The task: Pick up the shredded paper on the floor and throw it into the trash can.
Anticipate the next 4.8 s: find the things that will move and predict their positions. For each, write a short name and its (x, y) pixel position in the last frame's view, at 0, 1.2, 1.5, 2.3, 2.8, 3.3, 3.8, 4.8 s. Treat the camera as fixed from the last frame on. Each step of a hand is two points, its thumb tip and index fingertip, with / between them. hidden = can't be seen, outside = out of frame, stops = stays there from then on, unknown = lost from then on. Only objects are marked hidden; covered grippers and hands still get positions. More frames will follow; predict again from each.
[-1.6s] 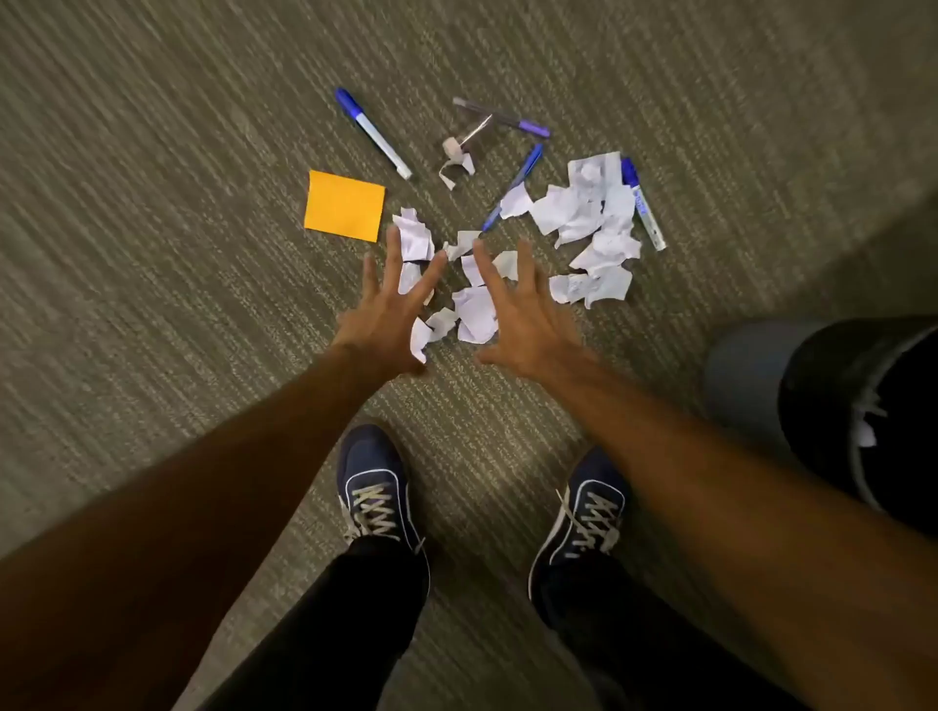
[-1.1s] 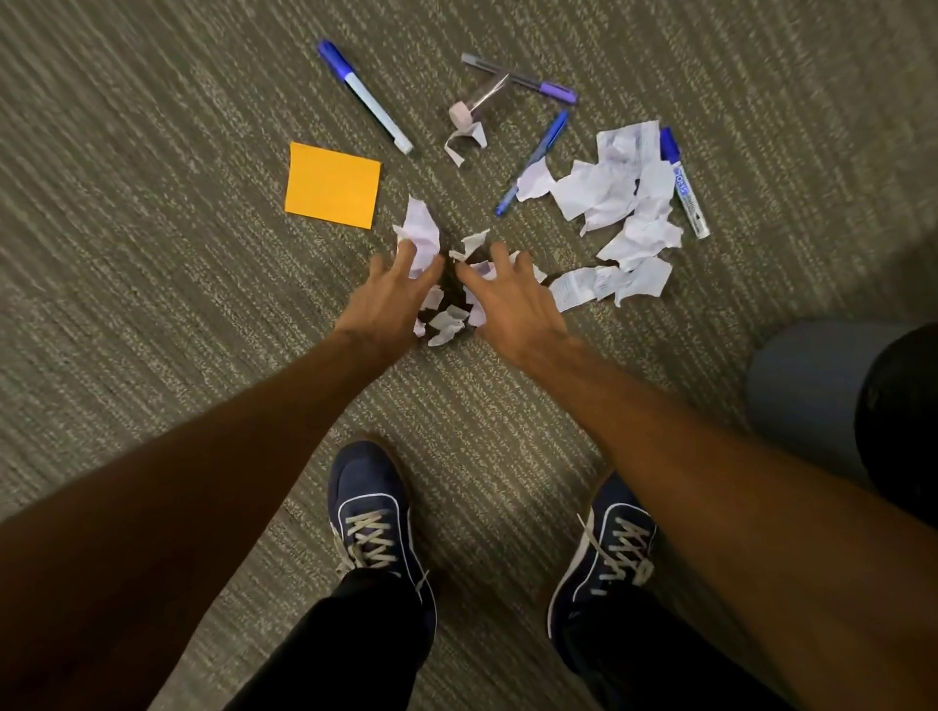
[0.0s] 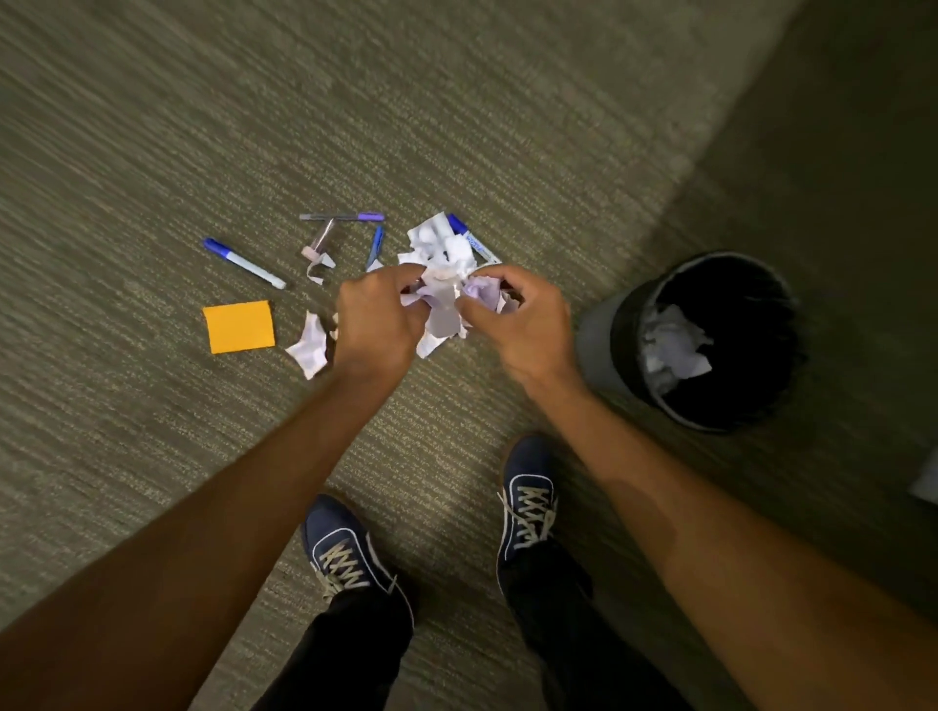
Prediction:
first bunch of torn white paper scraps: (456, 298) (706, 331) (676, 351) stops
second bunch of torn white paper scraps: (446, 257) (446, 257) (446, 257) (446, 257) (446, 257) (436, 288) (448, 299) (701, 296)
left hand: (421, 295)/(422, 290) (720, 346)/(718, 293) (741, 322)/(738, 275) (463, 373)/(430, 275) (438, 357)/(433, 262) (415, 322)/(437, 288) (416, 303)/(426, 295) (657, 296)/(681, 278)
right hand: (463, 303)/(470, 289) (740, 349)/(739, 329) (763, 347)/(759, 331) (472, 369)/(481, 290) (463, 335)/(446, 260) (464, 318)/(454, 303) (468, 317)/(464, 303) (752, 319)/(770, 295)

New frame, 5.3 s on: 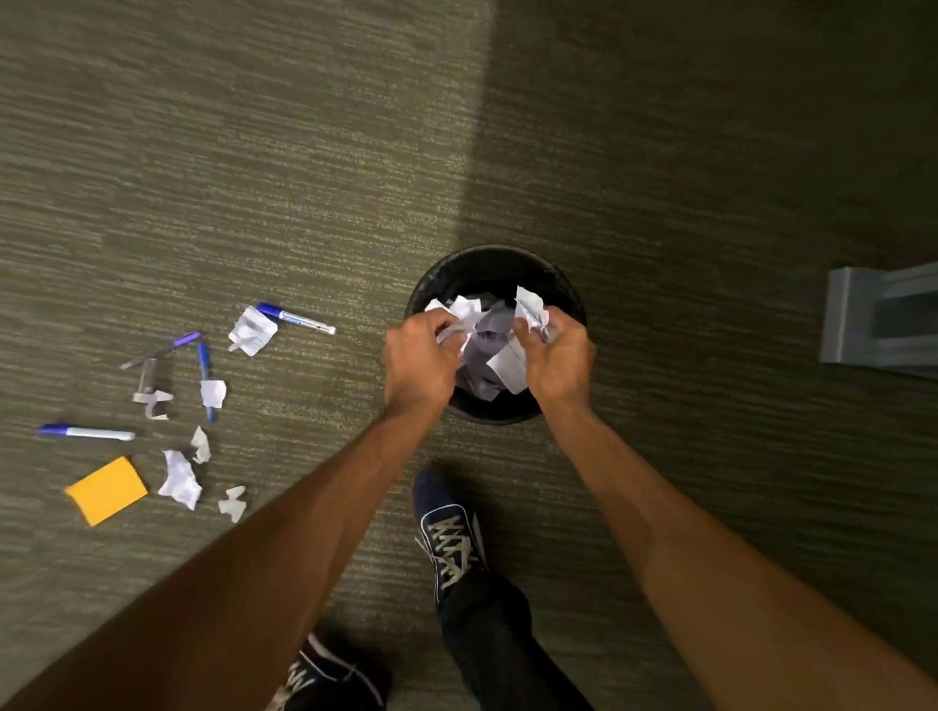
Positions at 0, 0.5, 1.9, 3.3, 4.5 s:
second bunch of torn white paper scraps: (491, 327) (494, 324) (466, 346) stops
small bunch of white paper scraps: (185, 476) (185, 476) (185, 476) (164, 456) (178, 407)
left hand: (461, 332)/(456, 320) (469, 346)/(465, 295) (232, 534)/(157, 480) (142, 479)/(138, 470) (112, 449)/(106, 427)
right hand: (521, 322)/(527, 338) (515, 332)/(526, 318) (211, 465)/(197, 429) (169, 429)/(163, 423) (167, 417)/(165, 417)

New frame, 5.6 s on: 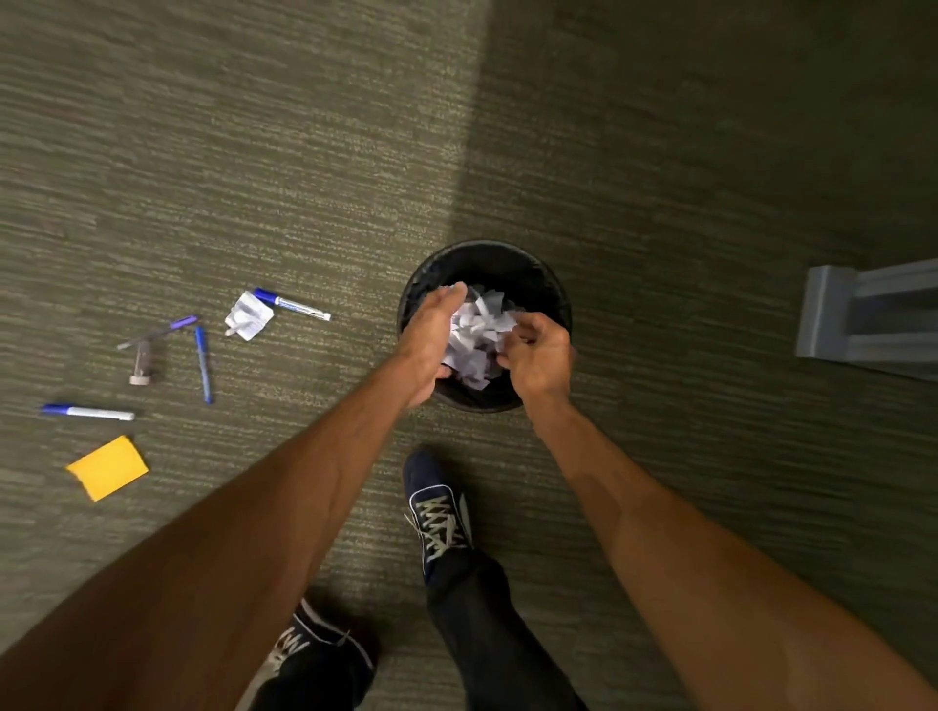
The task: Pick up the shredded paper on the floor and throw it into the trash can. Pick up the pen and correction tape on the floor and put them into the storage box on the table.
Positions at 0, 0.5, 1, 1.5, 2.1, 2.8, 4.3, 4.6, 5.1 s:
square printed paper scrap: (249, 315) (249, 315) (249, 315) (250, 313) (256, 296) (487, 322) (450, 336) (450, 336) hidden
left hand: (464, 287)/(469, 292) (306, 342)/(271, 321) (235, 368)/(208, 327) (231, 328)/(228, 318) (216, 306)/(216, 303) (455, 324)/(445, 315) (75, 487)/outside (20, 514)/outside (92, 470)/(29, 455)
right hand: (510, 338)/(511, 325) (351, 332)/(352, 314) (252, 340)/(266, 330) (258, 315)/(266, 312) (273, 304)/(277, 302) (513, 339)/(510, 338) (173, 415)/(175, 396) (96, 438)/(114, 419) (145, 401)/(170, 387)

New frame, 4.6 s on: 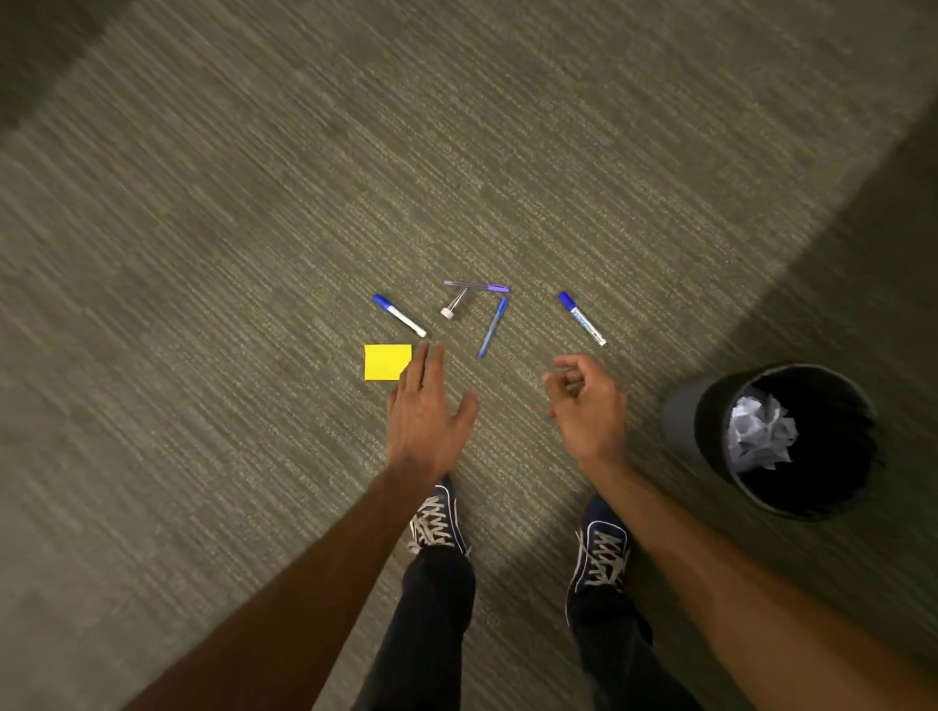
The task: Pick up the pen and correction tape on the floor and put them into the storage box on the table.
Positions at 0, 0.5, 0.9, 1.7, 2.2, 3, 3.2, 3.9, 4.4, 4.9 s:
blue pen: (492, 327) (492, 327) (491, 326) (432, 328) (434, 318) (425, 308) (408, 317) (388, 315) (436, 265) hidden
clear pen with purple cap: (478, 286) (478, 286) (478, 286) (478, 286) (476, 287) (433, 320) (417, 327) (399, 319) (452, 278) hidden
clear correction tape with pink cap: (456, 303) (456, 303) (456, 303) (456, 303) (456, 303) (456, 303) (456, 303) (459, 273) (540, 237) hidden
left hand: (471, 395)/(436, 347) (420, 367)/(386, 332) (421, 346)/(390, 318) (435, 318)/(437, 325) (437, 318)/(436, 322) (426, 312)/(430, 315) (413, 325)/(418, 324) (394, 307)/(402, 302) (458, 245)/(467, 235) unknown
right hand: (548, 374)/(554, 366) (479, 340)/(495, 338) (475, 329)/(491, 328) (444, 339)/(443, 338) (498, 292)/(500, 285) (445, 305)/(439, 302) (460, 297)/(443, 283) (461, 288)/(455, 271) (541, 254)/(535, 168) unknown

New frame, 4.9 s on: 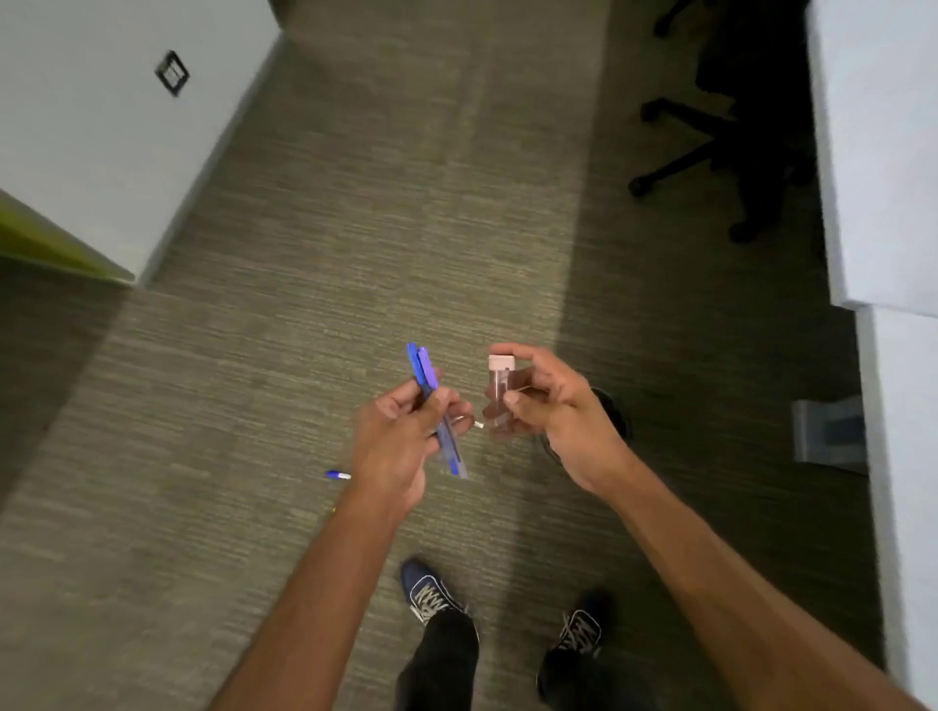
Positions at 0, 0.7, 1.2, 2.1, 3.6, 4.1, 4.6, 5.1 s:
blue pen: (432, 408) outside outside outside outside outside outside outside
clear pen with purple cap: (443, 412) outside outside outside outside outside outside outside
clear correction tape with pink cap: (500, 390) outside outside outside outside outside outside outside
left hand: (446, 396)/(448, 379) outside outside outside outside outside outside outside
right hand: (509, 401)/(497, 357) outside outside outside outside outside outside outside

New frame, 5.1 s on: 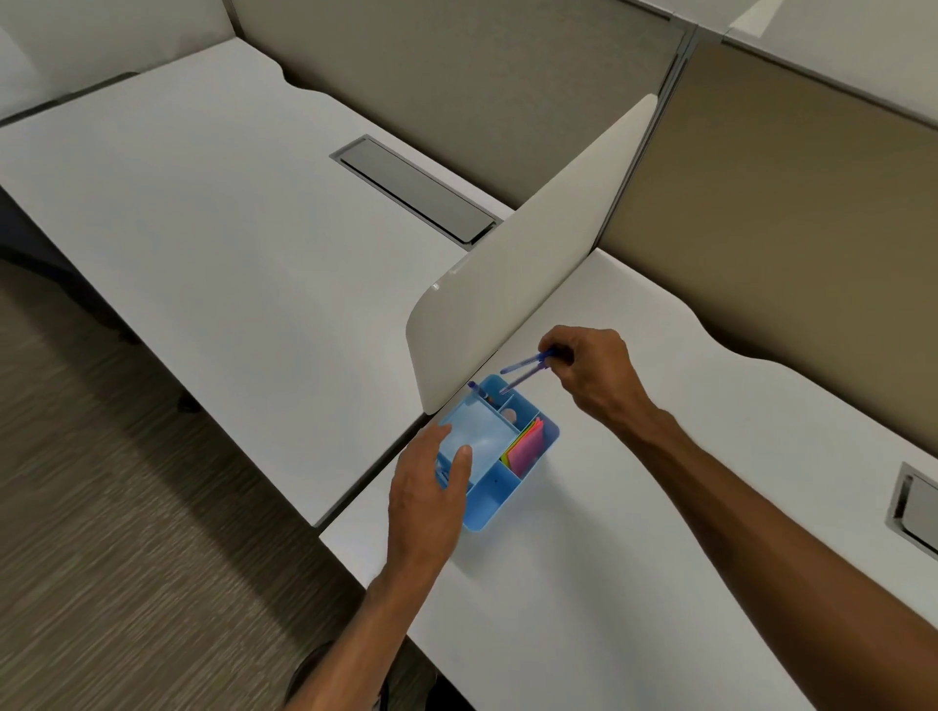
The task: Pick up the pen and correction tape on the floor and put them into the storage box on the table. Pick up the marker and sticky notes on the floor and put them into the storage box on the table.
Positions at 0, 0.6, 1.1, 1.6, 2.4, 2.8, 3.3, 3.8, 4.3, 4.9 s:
blue pen: (531, 361) (522, 358) (516, 369) (508, 381) (509, 391) (509, 391) (509, 391) hidden hidden hidden
clear pen with purple cap: (529, 372) (519, 375) (514, 380) (506, 388) (515, 395) (515, 395) (515, 395) hidden hidden hidden
left hand: (466, 450)/(447, 421) (457, 446)/(442, 421) (455, 449)/(440, 424) (455, 448)/(434, 418) (409, 505)/(366, 462) (367, 703)/(266, 659) outside unknown
right hand: (546, 355)/(542, 350) (533, 355)/(531, 350) (524, 359)/(518, 353) (513, 380)/(508, 380) (494, 414)/(498, 394) (437, 610)/(432, 534) outside outside outside outside

